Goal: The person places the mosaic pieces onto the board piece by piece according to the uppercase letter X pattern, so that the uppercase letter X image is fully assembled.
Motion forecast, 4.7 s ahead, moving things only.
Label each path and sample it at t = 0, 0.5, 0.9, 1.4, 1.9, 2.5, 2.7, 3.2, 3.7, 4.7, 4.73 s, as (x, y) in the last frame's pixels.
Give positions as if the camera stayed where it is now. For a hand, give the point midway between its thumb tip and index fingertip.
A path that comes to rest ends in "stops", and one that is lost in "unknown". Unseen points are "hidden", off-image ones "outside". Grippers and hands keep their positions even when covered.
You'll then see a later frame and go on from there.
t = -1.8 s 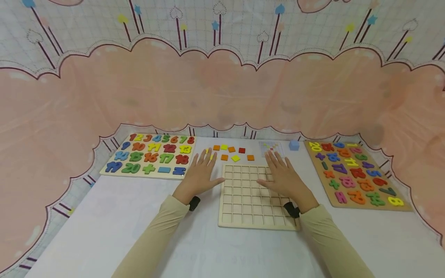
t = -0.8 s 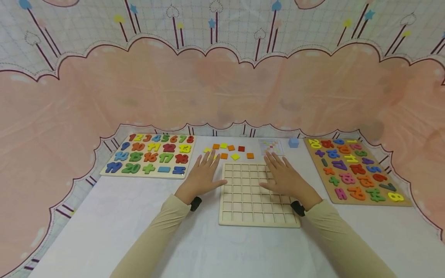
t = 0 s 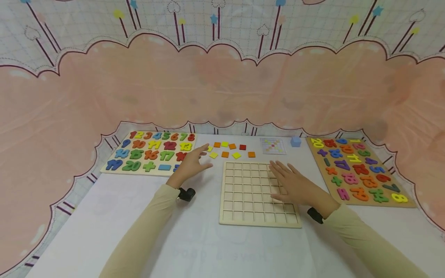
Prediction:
yellow square tile: (213, 155) (213, 155) (213, 155) (213, 155) (214, 155) (215, 158) (216, 158) (215, 158) (215, 157) (226, 163) (226, 164)
left hand: (207, 154) (209, 148) (211, 151) (211, 153) (210, 155) (210, 157) (210, 158) (210, 159) (210, 158) (221, 165) (221, 165)
right hand: (265, 181) (268, 193) (270, 196) (270, 197) (273, 187) unknown

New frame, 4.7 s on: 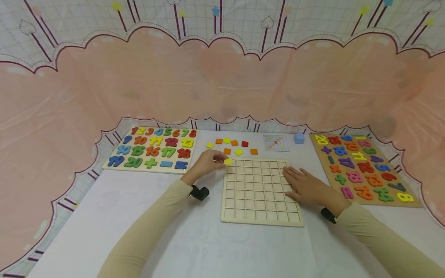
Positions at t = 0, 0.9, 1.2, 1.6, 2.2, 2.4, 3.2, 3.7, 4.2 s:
yellow square tile: (228, 161) (238, 168) (239, 169) (239, 169) stops
left hand: (223, 163) (233, 170) (235, 170) (235, 170) (235, 170) (235, 170) (210, 140) (209, 142) (211, 147)

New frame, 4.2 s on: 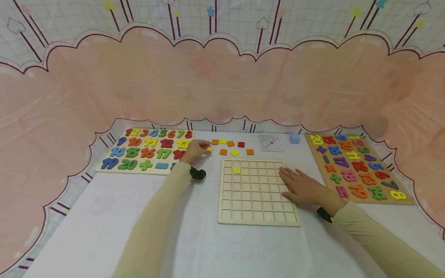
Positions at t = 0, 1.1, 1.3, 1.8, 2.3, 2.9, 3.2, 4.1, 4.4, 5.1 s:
yellow square tile: (209, 150) (217, 159) (217, 159) (216, 159) (216, 159) (216, 159) (216, 160) (229, 166) (239, 169) (252, 176)
wooden grid board: (257, 192) (257, 192) (257, 192) (257, 192) (259, 192) (266, 192) stops
left hand: (207, 148) (213, 161) (211, 161) (210, 161) (210, 161) (210, 160) (210, 161) (223, 167) (233, 170) (246, 176)

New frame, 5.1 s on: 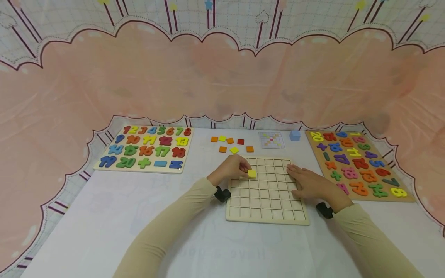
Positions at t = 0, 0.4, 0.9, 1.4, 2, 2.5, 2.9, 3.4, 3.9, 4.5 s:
yellow square tile: (252, 174) (253, 175) (252, 176) (253, 176) (250, 178) (243, 179) stops
wooden grid board: (266, 190) (266, 190) (266, 190) (266, 190) (261, 192) (254, 195) stops
left hand: (245, 174) (246, 176) (246, 176) (247, 176) (242, 176) (228, 174) (228, 173) (230, 171) (230, 172) (224, 153)
right hand: (283, 181) (283, 181) (284, 181) (283, 181) (279, 182) (272, 183) stops

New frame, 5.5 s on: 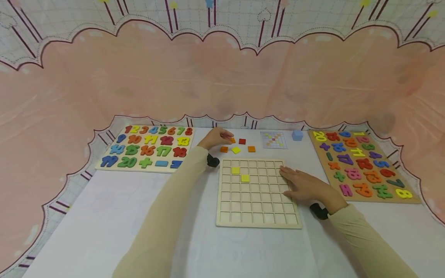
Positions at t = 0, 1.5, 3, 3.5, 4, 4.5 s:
red square tile: (242, 141) (241, 141) (242, 133) (244, 137) (246, 155) (250, 177)
left hand: (228, 140) (236, 142) (236, 136) (239, 139) (241, 157) (245, 178)

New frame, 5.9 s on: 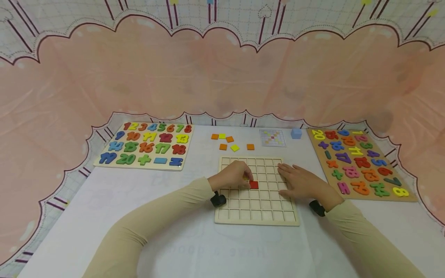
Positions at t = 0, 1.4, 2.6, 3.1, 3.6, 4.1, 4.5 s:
left hand: (247, 185) (235, 167) (220, 147) (219, 148) (217, 149) (218, 148) (219, 145)

